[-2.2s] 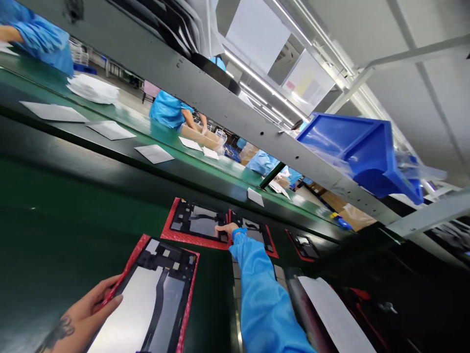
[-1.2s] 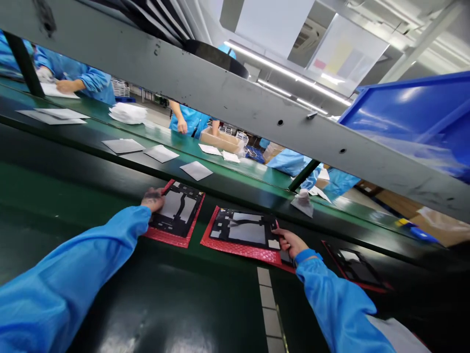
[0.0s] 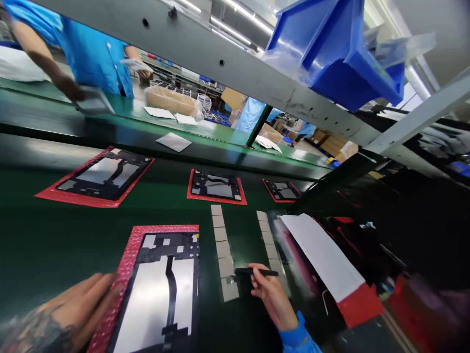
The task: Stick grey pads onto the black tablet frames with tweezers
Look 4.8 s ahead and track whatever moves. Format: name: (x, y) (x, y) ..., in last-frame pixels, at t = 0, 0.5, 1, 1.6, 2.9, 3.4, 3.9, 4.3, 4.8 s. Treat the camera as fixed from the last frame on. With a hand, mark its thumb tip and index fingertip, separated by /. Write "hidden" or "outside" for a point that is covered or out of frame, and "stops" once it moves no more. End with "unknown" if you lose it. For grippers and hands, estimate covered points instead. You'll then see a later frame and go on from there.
black tweezers: (257, 272) (248, 276) (253, 270) (202, 241) (243, 248) (258, 279) (256, 278) (261, 265) (188, 233)
small grey pad: hidden hidden (233, 275) (182, 248) hidden (182, 249) (182, 249) (182, 249) hidden
small grey pad: hidden hidden hidden hidden hidden hidden (234, 286) (242, 261) (166, 241)
right hand: (256, 268)/(249, 267) (245, 273)/(247, 275) (251, 265)/(253, 267) (195, 236)/(203, 241) (235, 245)/(240, 248) (253, 274)/(256, 278) (252, 275)/(254, 278) (259, 260)/(262, 263) (183, 228)/(192, 233)

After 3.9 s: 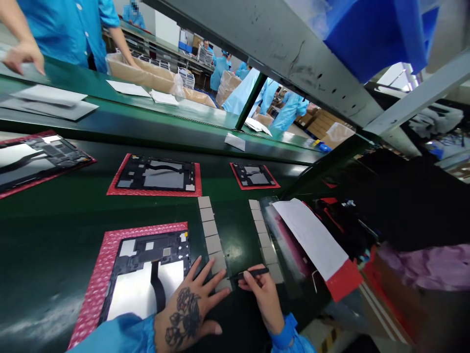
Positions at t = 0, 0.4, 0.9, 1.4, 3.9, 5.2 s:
black tablet frame on red bubble wrap: (147, 286) (147, 286) (147, 286) (147, 286) (61, 174) (14, 175)
black tablet frame on red bubble wrap: (158, 176) (158, 176) (158, 176) (158, 176) (196, 174) (136, 302)
black tweezers: (250, 274) (255, 260) (170, 237) (166, 236) (228, 162) (250, 283)
small grey pad: (227, 283) (234, 257) (145, 249) (142, 248) hidden hidden
left hand: (222, 336)/(232, 291) (222, 341)/(233, 293) (135, 264)/(138, 239) (134, 264)/(138, 241) (47, 151)/(54, 155) unknown
right hand: (246, 273)/(247, 272) (253, 257)/(256, 256) (163, 235)/(177, 235) (156, 233)/(171, 234) (210, 169)/(223, 166) (259, 273)/(248, 276)

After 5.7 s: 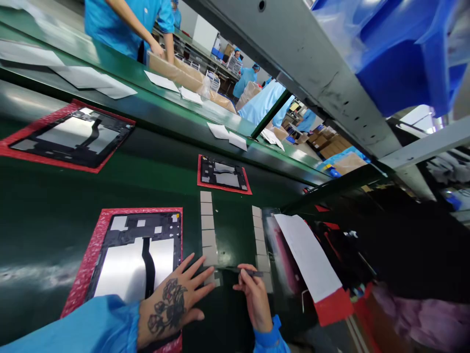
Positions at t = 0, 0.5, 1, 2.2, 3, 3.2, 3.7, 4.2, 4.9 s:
black tweezers: (242, 271) (239, 273) (234, 270) (180, 221) (176, 221) (176, 221) (215, 217) (247, 275) (245, 279)
small grey pad: (217, 282) (217, 282) (216, 282) (159, 229) stops
left hand: (199, 318)/(215, 287) (198, 315)/(215, 286) (197, 313)/(215, 286) (150, 261)/(159, 257) (149, 262)/(157, 253) (152, 262)/(158, 248) (150, 262)/(161, 248) (194, 310)/(209, 272) (195, 334)/(220, 297)
right hand: (243, 270)/(239, 267) (236, 273)/(237, 270) (230, 268)/(230, 269) (175, 217)/(187, 218) (167, 217)/(181, 219) (167, 217)/(182, 219) (207, 216)/(214, 216) (243, 273)/(244, 272) (242, 277)/(241, 277)

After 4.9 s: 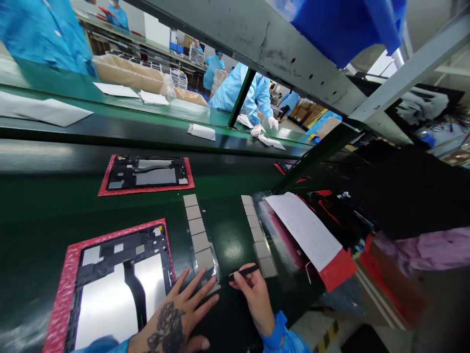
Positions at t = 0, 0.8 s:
black tweezers: (241, 274) (139, 234)
small grey pad: (217, 287) (120, 248)
left hand: (201, 345)/(221, 298) (87, 280)/(107, 260)
right hand: (236, 273)/(238, 272) (127, 233)/(148, 230)

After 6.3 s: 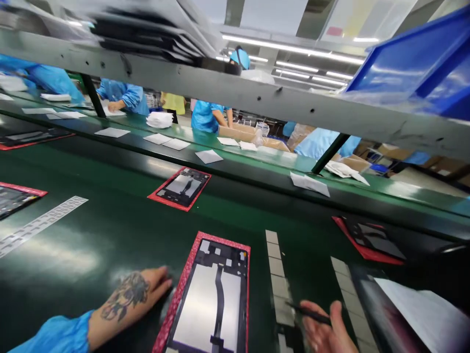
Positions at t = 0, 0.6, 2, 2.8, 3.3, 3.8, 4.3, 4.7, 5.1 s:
black tweezers: (310, 313) (338, 343) (273, 269) (249, 258) (249, 258) (261, 256) outside outside outside
small grey pad: hidden hidden (249, 271) (230, 261) stops
left hand: (173, 281)/(163, 293) outside/(295, 347) (234, 292)/(244, 274) (220, 269)/(224, 254) (221, 270)/(224, 256) (221, 270)/(229, 260) outside outside outside/(286, 352)
right hand: (327, 299)/(300, 303) (329, 335)/(327, 333) (270, 262)/(274, 268) (242, 248)/(249, 258) (242, 250)/(249, 258) (255, 249)/(260, 258) (323, 345)/outside (323, 349)/outside (325, 351)/outside

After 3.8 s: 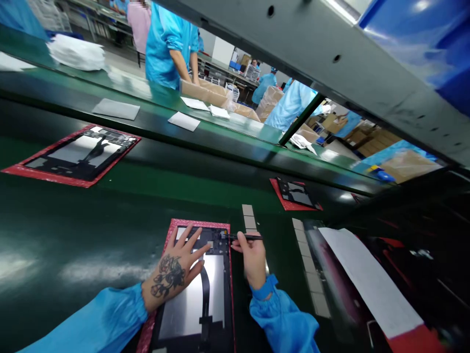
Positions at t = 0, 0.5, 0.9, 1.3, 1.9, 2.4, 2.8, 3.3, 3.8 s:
black tweezers: (244, 237) (295, 301) (297, 302) (296, 302) (297, 306) (296, 303) (296, 299) (307, 276) (218, 230)
small grey pad: hidden (265, 302) (265, 302) (265, 302) (265, 302) (265, 302) (266, 303) (276, 272) (198, 236)
left hand: (203, 258)/(211, 245) (256, 336)/(268, 309) (252, 329)/(265, 305) (249, 326)/(264, 304) (252, 335)/(267, 308) (250, 327)/(266, 305) (251, 325)/(267, 305) (247, 318)/(265, 287) (185, 247)/(192, 230)
right hand: (239, 233)/(242, 237) (295, 297)/(294, 297) (294, 298)/(291, 298) (296, 299)/(292, 298) (294, 303)/(293, 300) (295, 304)/(294, 302) (294, 296)/(291, 297) (297, 271)/(296, 271) (212, 225)/(219, 227)

